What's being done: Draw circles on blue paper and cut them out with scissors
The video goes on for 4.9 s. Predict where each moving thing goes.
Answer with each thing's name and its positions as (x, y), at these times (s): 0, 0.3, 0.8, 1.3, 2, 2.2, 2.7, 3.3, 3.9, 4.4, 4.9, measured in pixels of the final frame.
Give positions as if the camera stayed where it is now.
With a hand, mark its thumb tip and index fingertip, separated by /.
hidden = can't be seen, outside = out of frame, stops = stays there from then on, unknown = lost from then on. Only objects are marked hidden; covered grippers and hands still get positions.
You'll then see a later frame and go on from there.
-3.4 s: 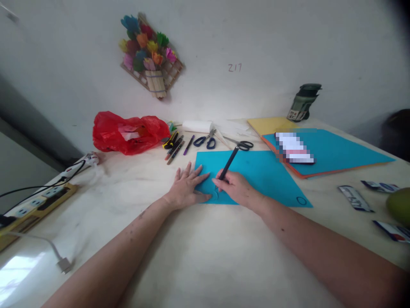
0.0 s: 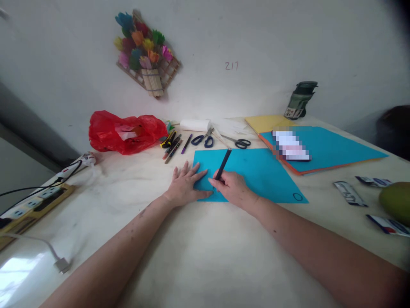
right hand: (211, 179)/(212, 182) (211, 179)/(212, 181) (211, 180)/(213, 183) (211, 179)/(213, 183) (211, 180)/(214, 183) (212, 180)/(214, 184) (211, 180)/(215, 184) (212, 181)/(215, 186) (211, 183)/(214, 187) (212, 182)/(215, 186) (210, 187)/(213, 190)

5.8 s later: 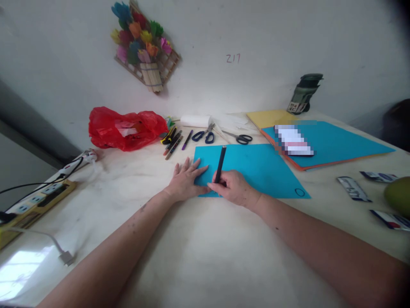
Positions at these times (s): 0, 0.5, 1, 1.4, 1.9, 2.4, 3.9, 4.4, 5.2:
right hand: (210, 184)/(214, 188) (210, 185)/(213, 188) (211, 184)/(214, 187) (211, 184)/(215, 187) (212, 181)/(214, 184) (213, 177)/(216, 179) (203, 176)/(205, 178) (204, 176)/(206, 179) (208, 175)/(210, 178)

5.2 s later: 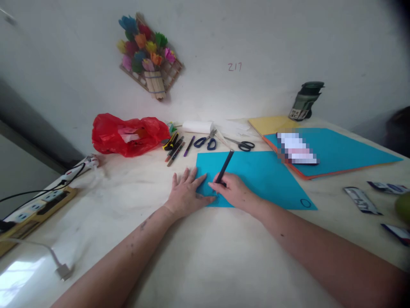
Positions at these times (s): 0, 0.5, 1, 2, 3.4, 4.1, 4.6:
black marker pen: (225, 167) (227, 167) (228, 168) (234, 170) (224, 170) (226, 169) (227, 169)

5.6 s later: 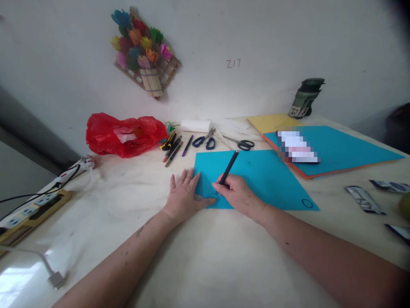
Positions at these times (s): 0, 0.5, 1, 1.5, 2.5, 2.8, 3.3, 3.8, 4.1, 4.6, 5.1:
black marker pen: (228, 169) (229, 173) (227, 174) (226, 175) (226, 175) (228, 173) (217, 172) (215, 173) stops
right hand: (213, 183)/(217, 190) (210, 185)/(211, 188) (208, 188)/(210, 190) (207, 190)/(210, 191) (206, 191)/(209, 190) (207, 188)/(208, 191) (204, 193)/(206, 197) (204, 194)/(207, 197) stops

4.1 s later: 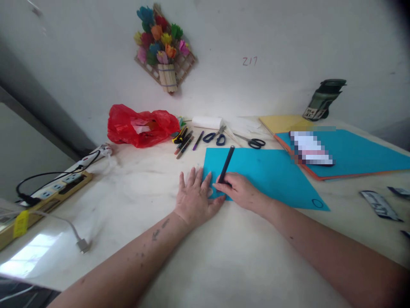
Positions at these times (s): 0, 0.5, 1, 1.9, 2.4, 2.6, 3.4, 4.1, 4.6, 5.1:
left hand: (225, 197)/(212, 174) (225, 206)/(212, 175) unknown

